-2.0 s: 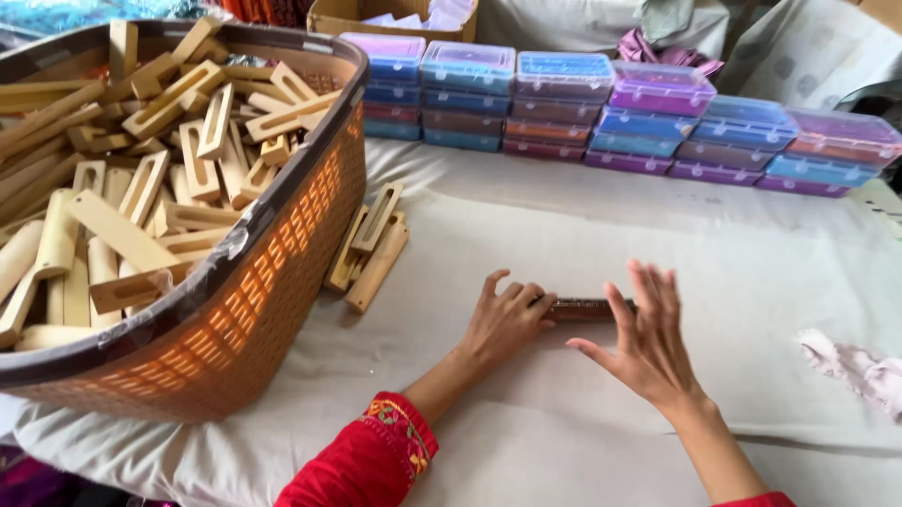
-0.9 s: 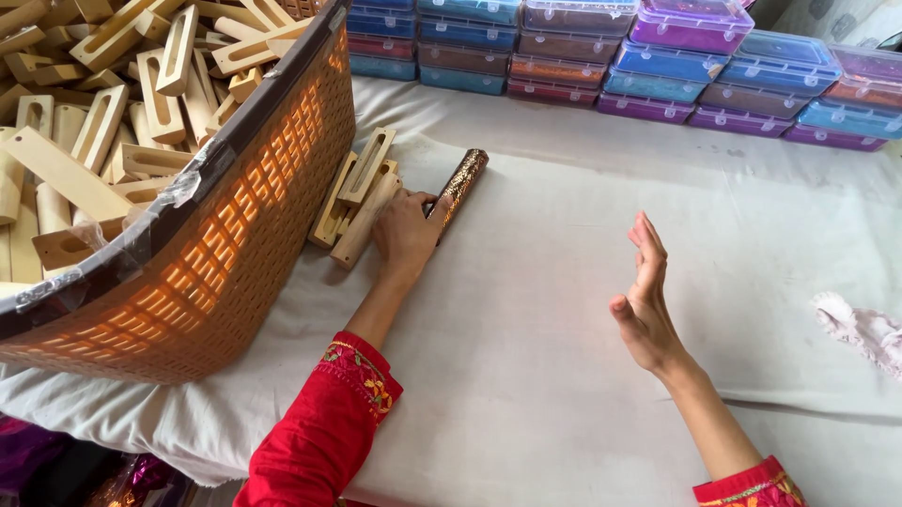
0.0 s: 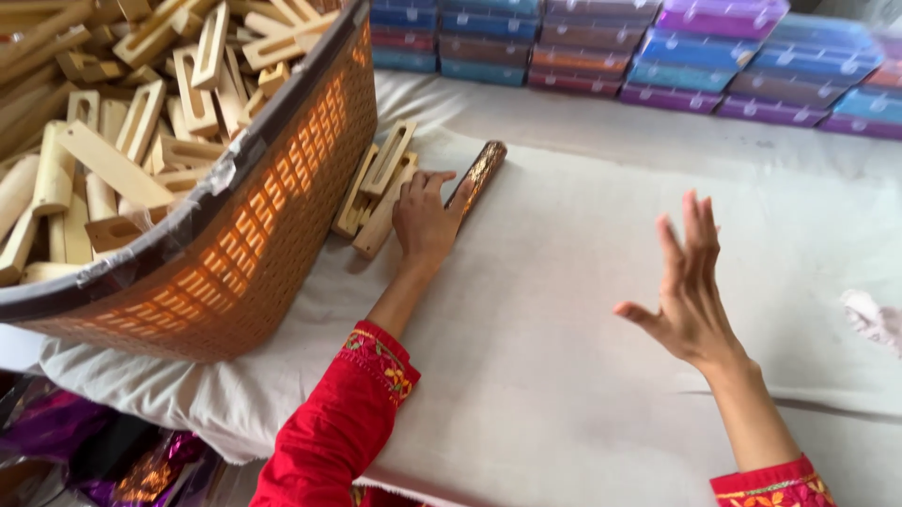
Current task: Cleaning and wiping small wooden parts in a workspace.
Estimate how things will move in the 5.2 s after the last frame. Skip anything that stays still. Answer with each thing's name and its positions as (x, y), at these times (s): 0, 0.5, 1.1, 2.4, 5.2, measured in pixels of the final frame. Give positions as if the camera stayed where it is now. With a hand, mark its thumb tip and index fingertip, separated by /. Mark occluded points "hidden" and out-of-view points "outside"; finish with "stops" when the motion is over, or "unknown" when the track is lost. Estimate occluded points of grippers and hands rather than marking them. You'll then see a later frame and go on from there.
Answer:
small pale pink cloth: (874, 318) (878, 315) (879, 314) (805, 275) hidden
slotted wooden piece: (388, 156) (388, 156) (388, 156) (388, 156) (398, 172)
left hand: (471, 183)/(451, 176) (482, 195)/(442, 154) (654, 334)/(677, 255) (758, 299)/(774, 208) (404, 199)/(401, 201)
right hand: (614, 316)/(662, 215) (817, 292)/(895, 267) (876, 307)/(897, 303) (765, 294)/(786, 275) (765, 293)/(793, 279)

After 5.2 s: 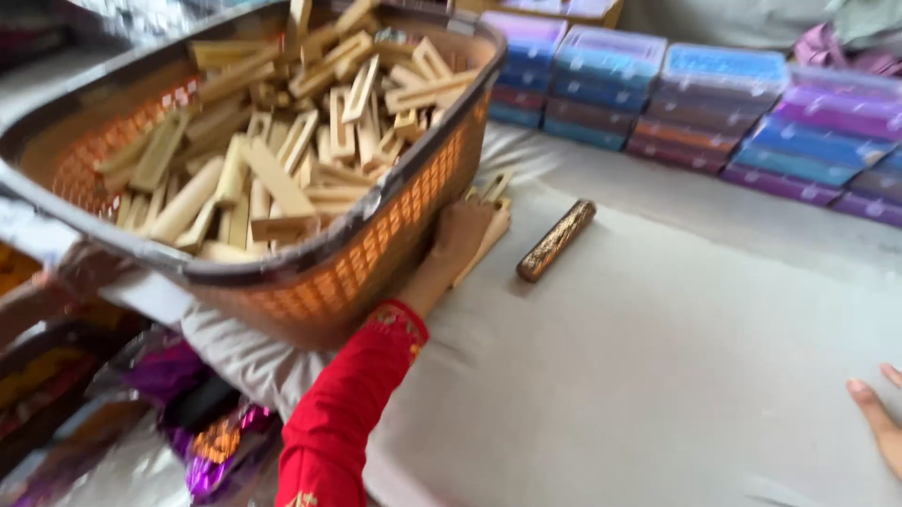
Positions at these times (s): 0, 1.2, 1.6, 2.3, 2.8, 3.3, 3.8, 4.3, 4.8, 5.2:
small pale pink cloth: hidden outside (894, 371) (897, 378) (899, 372) (875, 347) (793, 337) (720, 327) stops
slotted wooden piece: (490, 193) (451, 238) (419, 277) (543, 360) (699, 317) (691, 302) stops
slotted wooden piece with rounded back: (481, 244) (469, 267) (444, 285) (539, 340) (712, 340) (705, 328) stops
left hand: (489, 218)/(486, 219) (449, 289)/(449, 268) (418, 315)/(417, 293) (509, 396)/(528, 384) (663, 335)/(684, 323) (673, 346)/(661, 313) (748, 359)/(735, 335) unknown
right hand: (856, 382)/(893, 374) (847, 379)/(888, 368) (891, 388)/(896, 371) (884, 385)/(894, 371) (898, 392)/(899, 374) (872, 356)/(862, 342) (718, 330)/(726, 326) stops

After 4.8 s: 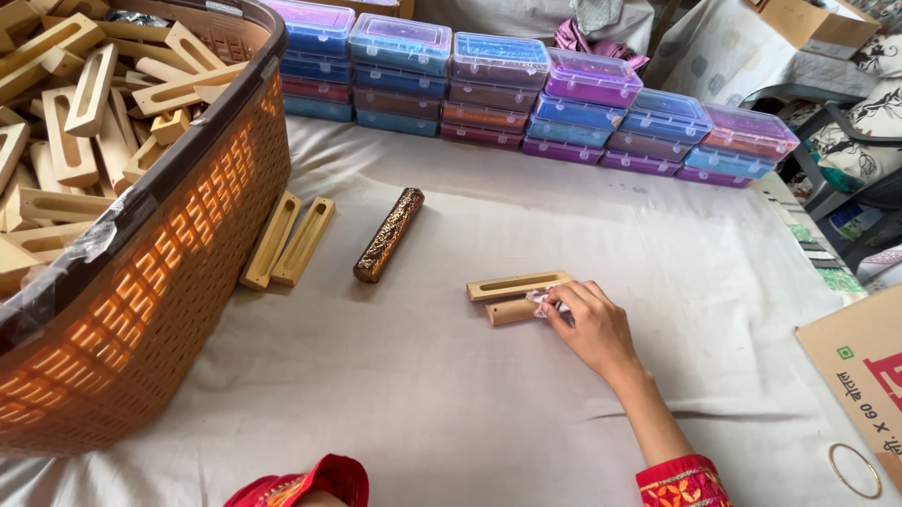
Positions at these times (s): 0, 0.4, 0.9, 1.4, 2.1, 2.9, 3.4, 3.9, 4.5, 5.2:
small pale pink cloth: (545, 303) (543, 304) (544, 303) (545, 309) (573, 321) (530, 309) (536, 307) (549, 299) (573, 291) (533, 301)
left hand: (608, 482)/(671, 398) (220, 140)/(412, 117) (208, 153)/(355, 98) (513, 350)/(518, 318) (504, 328)/(507, 300) (506, 328)/(496, 286) (506, 326)/(498, 275) (505, 327)/(497, 270) (506, 322)/(497, 276) (502, 321)/(494, 286)
right hand: (547, 308)/(553, 304) (542, 307)/(550, 302) (544, 311)/(552, 302) (545, 313)/(555, 302) (570, 322)/(562, 302) (534, 334)/(507, 310) (529, 328)/(504, 306) (558, 318)/(534, 298) (588, 303)/(569, 285) (540, 317)/(516, 302)

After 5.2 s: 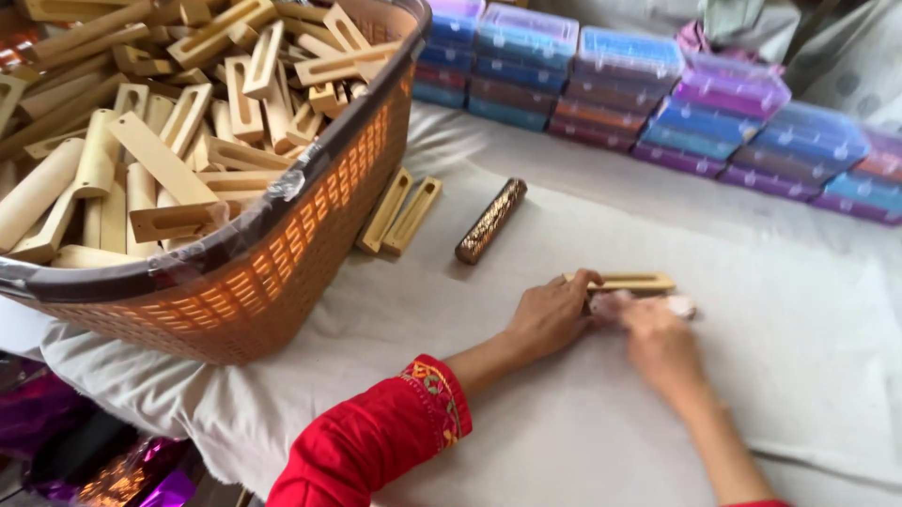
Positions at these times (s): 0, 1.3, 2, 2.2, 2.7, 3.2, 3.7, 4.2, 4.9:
small pale pink cloth: (631, 303) (656, 297) (644, 303) (620, 306) (606, 306) (599, 306) (607, 318) (644, 311) (647, 322)
left hand: (595, 318)/(591, 282) (604, 330)/(604, 293) (603, 339)/(601, 278) (599, 331)/(596, 279) (597, 329)/(593, 283) (596, 328)/(593, 285) (592, 327)/(593, 280) (600, 330)/(593, 281) (598, 340)/(593, 289)
right hand: (637, 321)/(612, 301) (664, 320)/(661, 298) (657, 326)/(645, 312) (631, 327)/(626, 313) (629, 331)/(616, 318) (613, 331)/(604, 316) (593, 344)/(605, 326) (645, 325)/(639, 308) (649, 326)/(643, 302)

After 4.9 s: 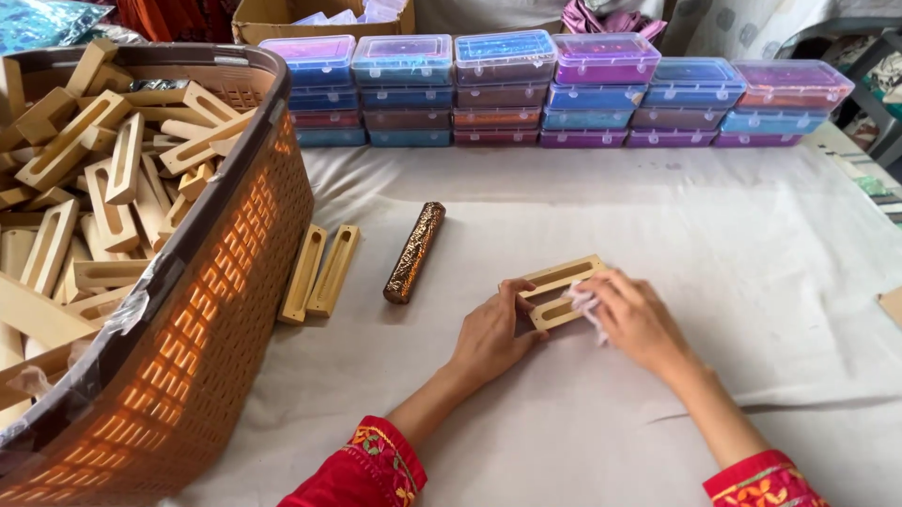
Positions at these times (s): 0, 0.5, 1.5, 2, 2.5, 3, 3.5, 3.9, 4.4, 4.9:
small pale pink cloth: (588, 306) (601, 304) (606, 299) (604, 304) (566, 317) (556, 312) (554, 313) (535, 316) (542, 314) (574, 300)
right hand: (591, 309)/(579, 287) (600, 309)/(594, 300) (605, 308)/(603, 299) (599, 311)/(594, 299) (568, 332)/(556, 313) (561, 329)/(546, 312) (562, 325)/(553, 309) (545, 337)/(529, 314) (559, 332)/(545, 318) (581, 307)/(567, 295)

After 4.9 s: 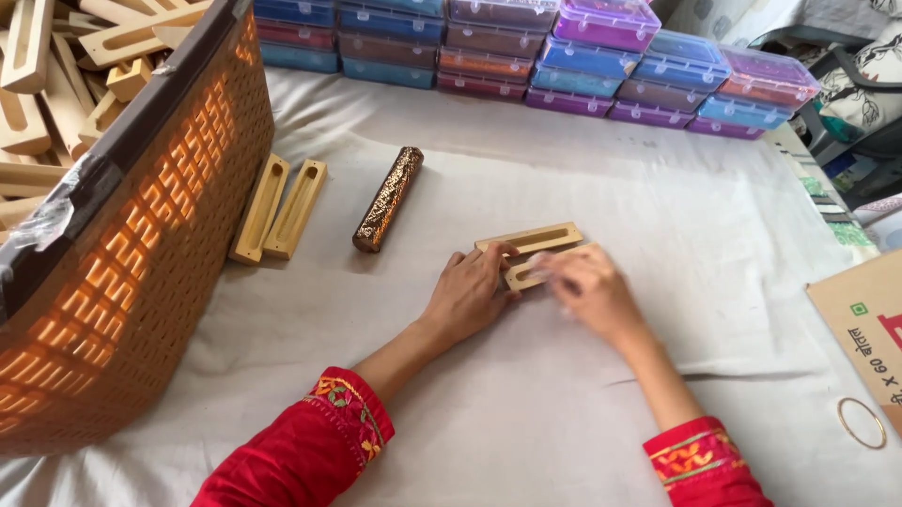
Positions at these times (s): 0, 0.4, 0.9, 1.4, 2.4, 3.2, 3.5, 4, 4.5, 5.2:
small pale pink cloth: (548, 270) (529, 280) (560, 267) (586, 269) (535, 289) (580, 269) (528, 271) (544, 278) (610, 262) (567, 272)
right hand: (554, 278)/(541, 264) (536, 292)/(533, 277) (568, 279)/(553, 262) (594, 269)/(585, 262) (542, 293)/(535, 276) (589, 274)/(570, 253) (550, 285)/(532, 266) (554, 286)/(532, 264) (614, 260)/(602, 239) (573, 281)/(554, 262)

